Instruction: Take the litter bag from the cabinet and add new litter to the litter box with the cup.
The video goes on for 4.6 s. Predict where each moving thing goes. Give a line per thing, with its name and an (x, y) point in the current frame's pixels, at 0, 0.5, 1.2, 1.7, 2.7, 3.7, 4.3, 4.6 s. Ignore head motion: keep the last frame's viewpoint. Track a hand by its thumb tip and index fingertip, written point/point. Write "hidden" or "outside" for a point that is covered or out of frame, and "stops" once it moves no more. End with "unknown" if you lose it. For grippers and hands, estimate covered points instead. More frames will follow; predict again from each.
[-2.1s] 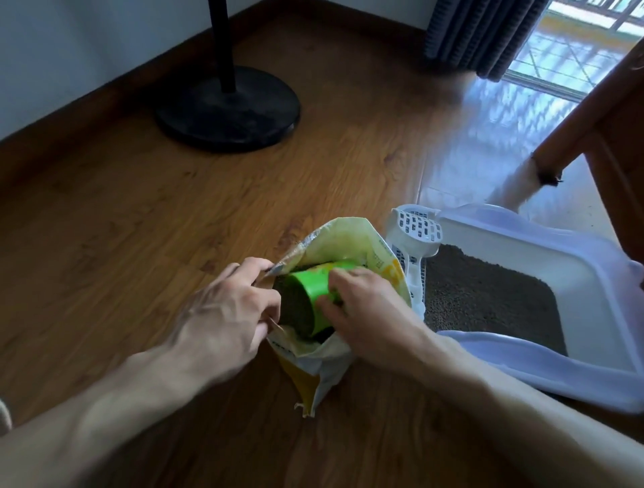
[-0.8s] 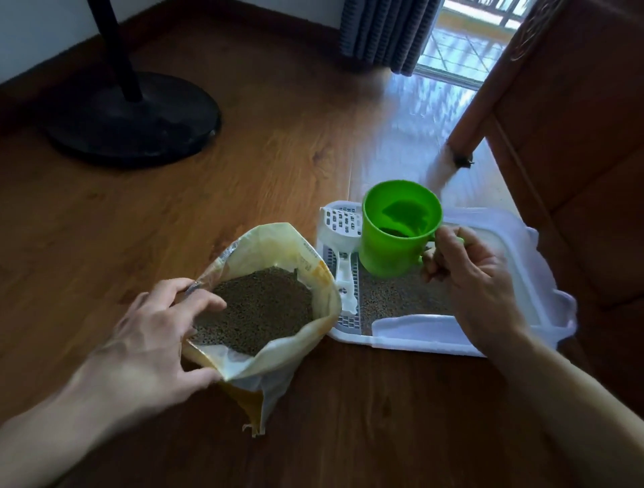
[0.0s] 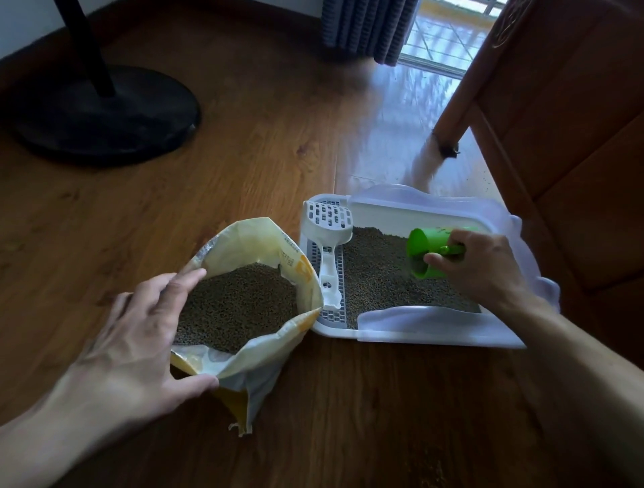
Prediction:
yellow and white litter bag: (247, 314) (247, 314) (245, 315) (236, 320) (233, 331) (247, 317) stops
green plastic cup: (435, 252) (444, 251) (379, 222) (244, 279) (268, 266) (352, 217) (427, 261) (435, 252)
left hand: (216, 406)/(205, 274) (218, 396)/(203, 285) (210, 393)/(210, 316) (166, 362)/(175, 349) (178, 351)/(180, 348) (181, 387)/(195, 336) (172, 404)/(189, 344) (175, 396)/(190, 343)
right hand: (426, 256)/(448, 253) (434, 263)/(455, 260) (397, 220)/(416, 245) (234, 332)/(255, 309) (311, 264)/(315, 292) (384, 214)/(388, 242) (417, 261)/(442, 265) (423, 257)/(444, 256)

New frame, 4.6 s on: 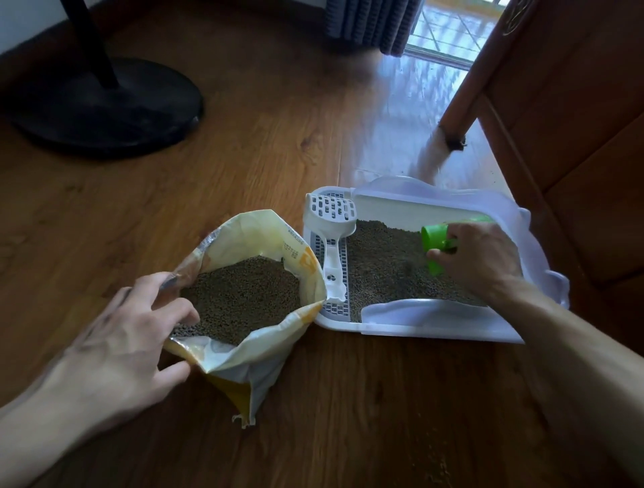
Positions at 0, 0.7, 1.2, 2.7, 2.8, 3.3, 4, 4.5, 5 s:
yellow and white litter bag: (249, 308) (249, 309) (242, 321) (238, 329) (238, 323) (242, 314) stops
green plastic cup: (441, 244) (377, 209) (238, 285) (264, 254) (276, 243) (305, 236) (442, 227) (452, 250) (469, 241)
left hand: (178, 387)/(192, 334) (178, 391)/(188, 354) (169, 367)/(185, 343) (179, 350)/(187, 341) (180, 349)/(187, 344) (180, 361)/(186, 350) (169, 376)/(186, 354) stops
right hand: (428, 249)/(450, 248) (402, 189)/(418, 225) (226, 293)/(263, 294) (305, 239)/(304, 266) (309, 238)/(307, 265) (341, 236)/(339, 259) (451, 210)/(464, 232) (451, 248)/(476, 254) (458, 249)/(478, 245)

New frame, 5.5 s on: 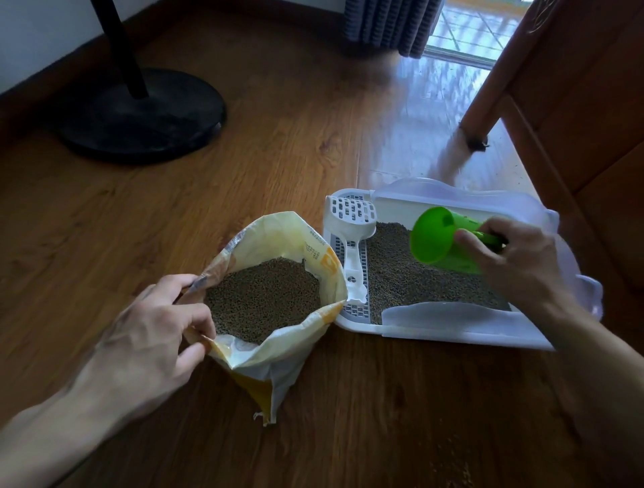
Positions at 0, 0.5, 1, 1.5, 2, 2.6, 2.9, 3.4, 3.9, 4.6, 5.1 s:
yellow and white litter bag: (269, 310) (267, 318) (265, 325) (264, 315) (259, 313) (257, 324) (249, 320) (218, 195) hidden hidden hidden
green plastic cup: (445, 239) (303, 251) (261, 281) (271, 289) (271, 289) (254, 298) (248, 300) (224, 182) hidden hidden hidden
left hand: (196, 370)/(213, 350) (204, 361)/(213, 348) (205, 352)/(215, 340) (220, 338)/(211, 290) (205, 283)/(188, 316) (190, 267)/(181, 311) (188, 278)/(170, 323) (92, 141)/(100, 222) unknown
right hand: (456, 231)/(475, 248) (323, 241)/(341, 242) (270, 269)/(277, 254) (321, 273)/(332, 260) (320, 284)/(342, 307) (325, 277)/(345, 316) (312, 284)/(337, 318) (328, 170)/(354, 238) unknown

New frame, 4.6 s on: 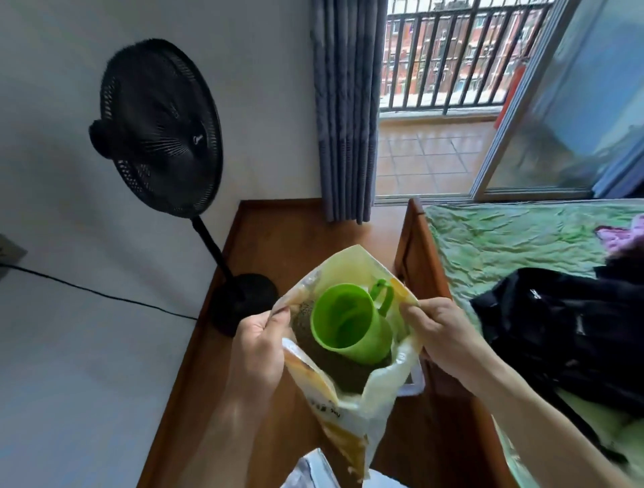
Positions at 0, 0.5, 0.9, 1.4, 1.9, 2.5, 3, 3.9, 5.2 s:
yellow and white litter bag: (347, 352) (379, 354) (397, 443) hidden hidden hidden hidden hidden hidden
green plastic cup: (350, 322) (388, 326) (408, 417) hidden hidden hidden hidden hidden hidden
left hand: (288, 304)/(300, 322) (326, 290)/(341, 308) (367, 351)/(345, 375) unknown
right hand: (403, 305)/(414, 342) (458, 325)/(466, 371) (519, 483)/outside unknown

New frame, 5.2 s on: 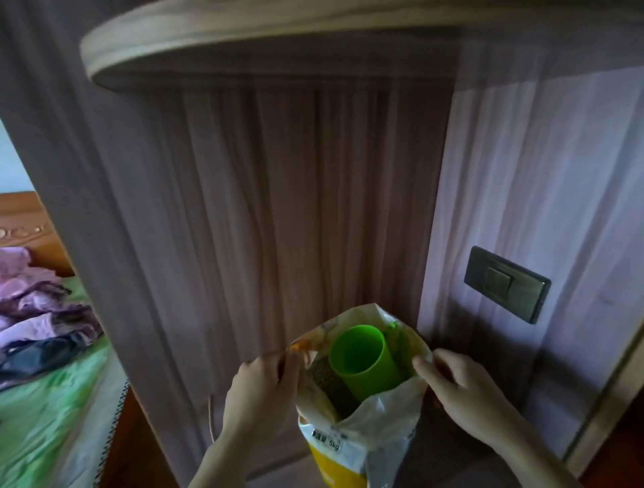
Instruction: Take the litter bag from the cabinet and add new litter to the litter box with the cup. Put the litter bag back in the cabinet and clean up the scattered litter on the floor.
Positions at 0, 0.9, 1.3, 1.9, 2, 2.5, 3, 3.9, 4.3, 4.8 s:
yellow and white litter bag: (360, 402) (297, 457) (286, 443) hidden hidden hidden hidden hidden hidden hidden
green plastic cup: (366, 362) (273, 405) (273, 405) hidden hidden hidden hidden hidden hidden hidden
left hand: (297, 346)/(293, 380) outside/(88, 486) outside outside unknown
right hand: (414, 359)/(433, 389) (228, 464)/(249, 430) outside/(113, 462) outside outside unknown

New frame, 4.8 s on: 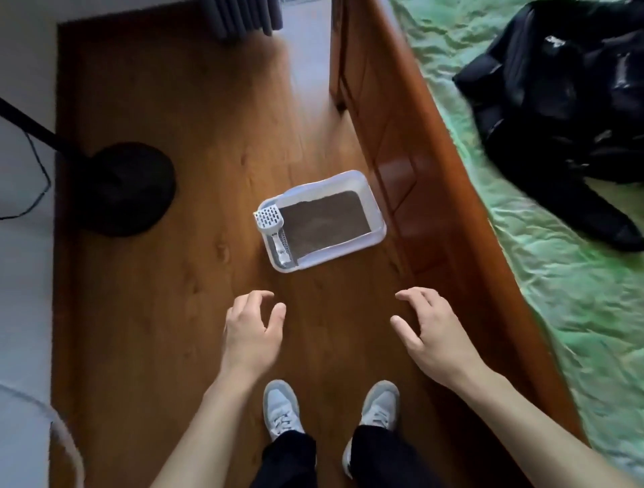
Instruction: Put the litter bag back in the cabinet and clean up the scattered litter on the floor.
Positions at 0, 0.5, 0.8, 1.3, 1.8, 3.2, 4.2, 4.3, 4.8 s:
left hand: (278, 306)/(274, 299) (302, 292)/(296, 284) (318, 289)/(313, 273) (328, 313)/(329, 302) (333, 318)/(332, 315) (370, 324)/(369, 321) (343, 313)/(340, 305) (346, 310)/(343, 303) (346, 308)/(344, 308)
right hand: (392, 318)/(396, 296) (373, 307)/(377, 295) (366, 299)/(369, 287) (360, 312)/(364, 298) (357, 317)/(361, 304) (379, 308)/(357, 299) (396, 311)/(376, 303) (393, 309)/(374, 303) (389, 312)/(371, 304)

